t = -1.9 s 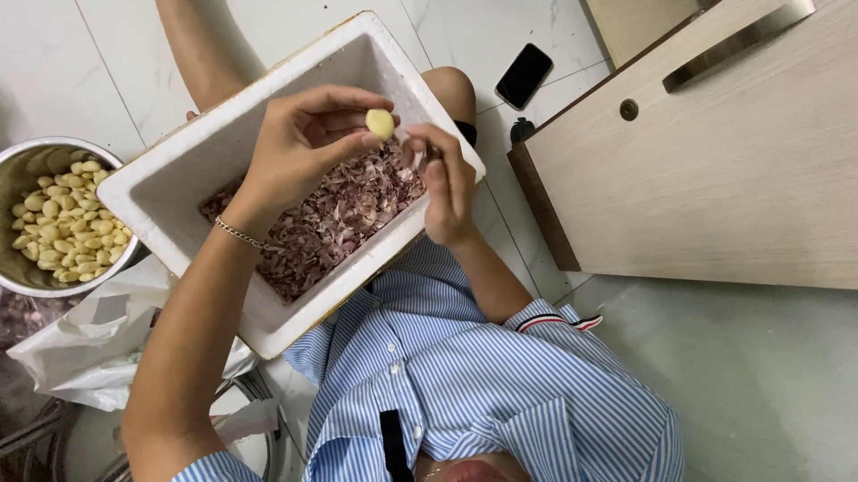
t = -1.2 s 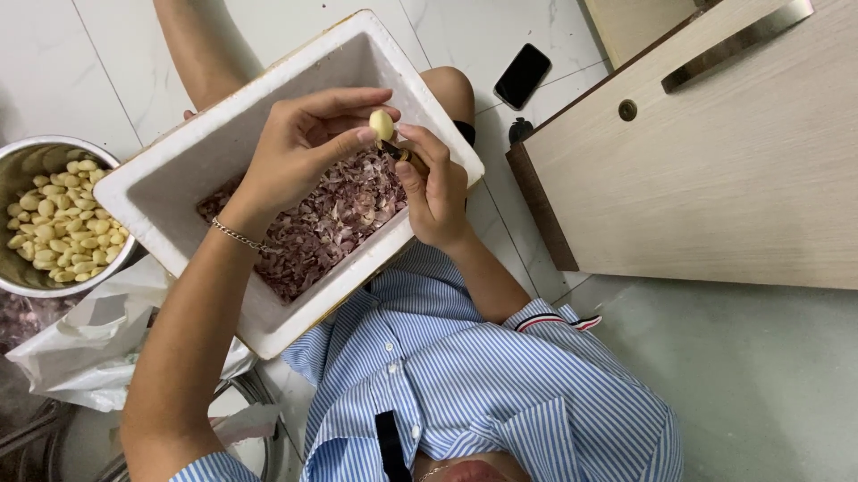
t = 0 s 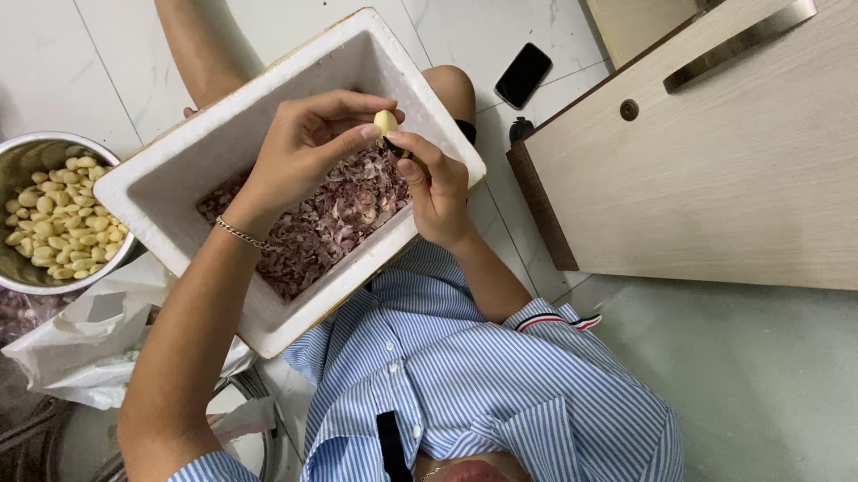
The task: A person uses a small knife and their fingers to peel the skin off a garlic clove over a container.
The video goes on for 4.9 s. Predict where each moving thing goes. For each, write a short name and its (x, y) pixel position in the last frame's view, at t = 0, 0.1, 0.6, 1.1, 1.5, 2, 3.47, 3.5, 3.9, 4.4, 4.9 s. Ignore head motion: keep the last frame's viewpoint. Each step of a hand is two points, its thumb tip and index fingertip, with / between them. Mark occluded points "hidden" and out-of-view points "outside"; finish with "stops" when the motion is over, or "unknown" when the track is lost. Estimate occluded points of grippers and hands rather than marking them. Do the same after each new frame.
pale yellow garlic clove: (386, 122) (385, 122) (383, 121) (386, 129) (377, 115) (359, 95) (381, 127) (381, 127) (379, 123) (383, 131) (379, 124)
small wooden-handled knife: (395, 150) (396, 150) (395, 149) (404, 145) (407, 139) (384, 172) (399, 154) (399, 154) (401, 150) stops
left hand: (379, 130)/(392, 107) (379, 131)/(392, 107) (378, 129)/(391, 104) (378, 135)/(395, 104) (373, 122)/(383, 87) (352, 98)/(360, 65) (380, 134)/(390, 114) (381, 135)/(389, 114) (380, 130)/(388, 112) (380, 133)/(393, 113) (372, 128)/(385, 86)
right hand: (404, 164)/(397, 136) (403, 163)/(396, 137) (403, 162)/(393, 138) (415, 148)/(399, 123) (410, 150)/(402, 123) (384, 176)/(369, 161) (411, 165)/(397, 138) (410, 165)/(397, 139) (411, 160)/(395, 134) (416, 155)/(400, 129) (411, 158)/(404, 121)

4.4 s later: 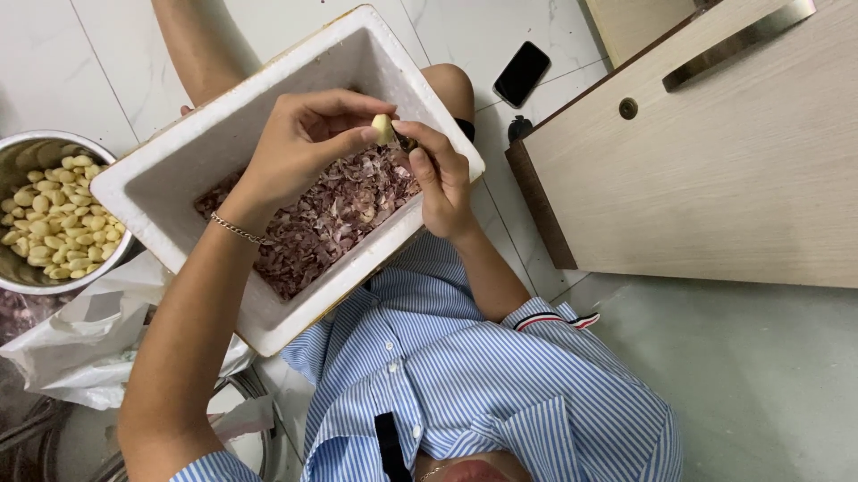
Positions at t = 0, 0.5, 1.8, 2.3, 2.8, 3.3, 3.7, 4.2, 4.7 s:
left hand: (379, 130)/(392, 110) (371, 125)/(384, 84) (374, 124)/(379, 83) (372, 129)/(378, 86) (372, 128)/(373, 91) (377, 130)/(377, 91) (381, 129)/(375, 81) (390, 133)/(386, 104) (386, 118)/(378, 102)

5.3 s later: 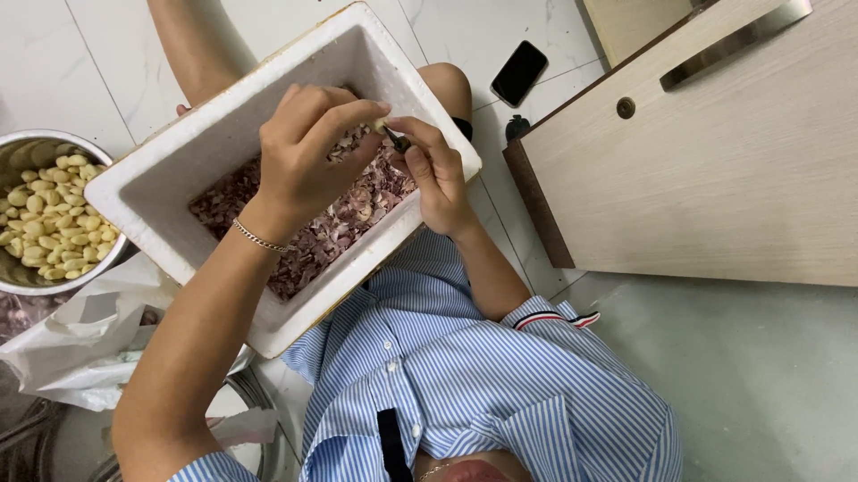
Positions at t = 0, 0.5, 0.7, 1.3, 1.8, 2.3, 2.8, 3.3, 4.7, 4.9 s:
left hand: (376, 113)/(379, 107) (374, 113)/(376, 112) (373, 112)/(376, 103) (387, 125)/(386, 113) (384, 120)/(383, 107) (386, 117)/(376, 115) (379, 109)/(363, 125) (374, 108)/(363, 121) (377, 113)/(372, 81) (378, 111)/(377, 93)
right hand: (410, 150)/(395, 121) (406, 150)/(390, 121) (405, 150)/(388, 123) (420, 140)/(410, 109) (409, 152)/(408, 112) (401, 155)/(393, 127) (399, 154)/(389, 125) (399, 152)/(388, 125) (408, 141)/(395, 116) (410, 140)/(397, 115)

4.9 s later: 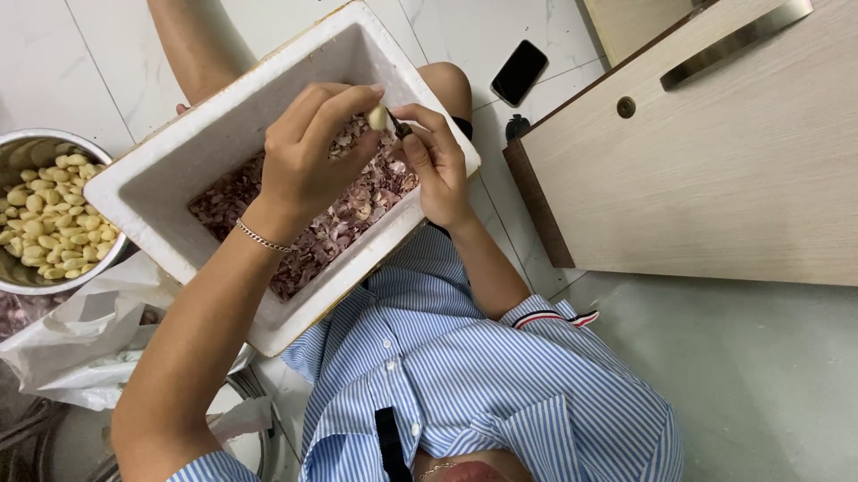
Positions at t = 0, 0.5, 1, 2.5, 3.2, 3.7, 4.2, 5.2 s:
pale yellow garlic clove: (377, 118) (371, 104) (345, 83) (337, 82) (340, 80) (356, 95) (359, 103) (369, 101)
small wooden-handled knife: (402, 130) (406, 123) (389, 138) (374, 154) (392, 133) (403, 127) (402, 130) (397, 134)
left hand: (377, 111)/(376, 92) (378, 107)/(367, 86) (347, 82)/(346, 66) (338, 77)/(339, 65) (342, 77)/(345, 56) (356, 99)/(355, 80) (359, 110)/(367, 89) (366, 111)/(368, 71)
right hand: (409, 140)/(396, 114) (409, 130)/(398, 100) (372, 149)/(371, 136) (378, 165)/(367, 146) (392, 141)/(382, 121) (411, 138)/(404, 113) (409, 140)/(400, 114) (407, 145)/(397, 113)

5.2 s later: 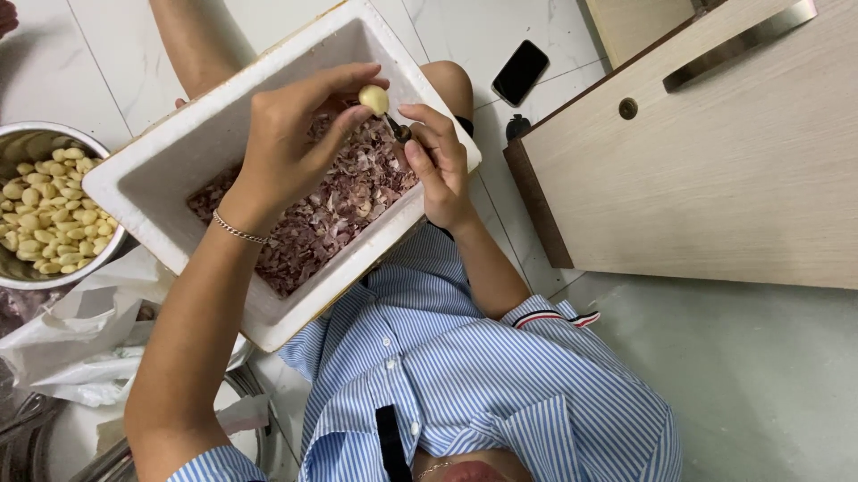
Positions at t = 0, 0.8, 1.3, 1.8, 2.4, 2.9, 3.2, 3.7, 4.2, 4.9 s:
left hand: (370, 109)/(373, 69) (367, 106)/(373, 54) (367, 105)/(371, 48) (368, 105)/(370, 50) (370, 108)/(375, 57) (368, 105)/(370, 50) (368, 104)/(370, 52) (368, 103)/(370, 51) (368, 105)/(374, 63) (373, 108)/(379, 65)

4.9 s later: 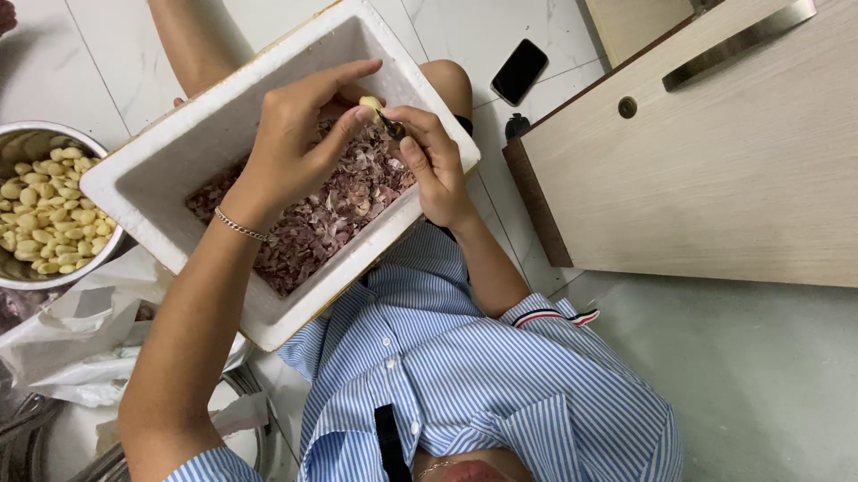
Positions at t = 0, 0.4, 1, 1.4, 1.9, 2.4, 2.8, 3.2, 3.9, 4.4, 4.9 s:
pale yellow garlic clove: (370, 106) (375, 108) (379, 113) (365, 90) (367, 88) (340, 58) (368, 69) (380, 105) (384, 124) stops
small wooden-handled knife: (395, 130) (401, 128) (410, 122) (412, 118) (401, 120) (387, 195) (408, 146) (427, 134) (415, 149) (413, 150) (408, 154)
white foam box of garlic skins: (284, 174) (284, 174) (284, 174) (284, 174) (284, 174) (318, 198) (313, 180) stops
left hand: (372, 107)/(378, 63) (378, 114)/(384, 67) (376, 118)/(383, 65) (370, 100)/(360, 46) (373, 98)/(363, 44) (340, 63)/(338, 27) (372, 78)/(380, 44) (379, 125)/(387, 81) (381, 140)/(393, 92) (380, 147)/(392, 95) (373, 136)/(390, 89)
right hand: (405, 140)/(388, 115) (409, 138)/(395, 111) (419, 132)/(406, 106) (422, 126)/(406, 95) (404, 131)/(388, 102) (390, 204)/(390, 205) (406, 156)/(394, 147) (430, 141)/(412, 133) (420, 162)/(416, 126) (419, 164)/(410, 129) (414, 168)/(405, 134)

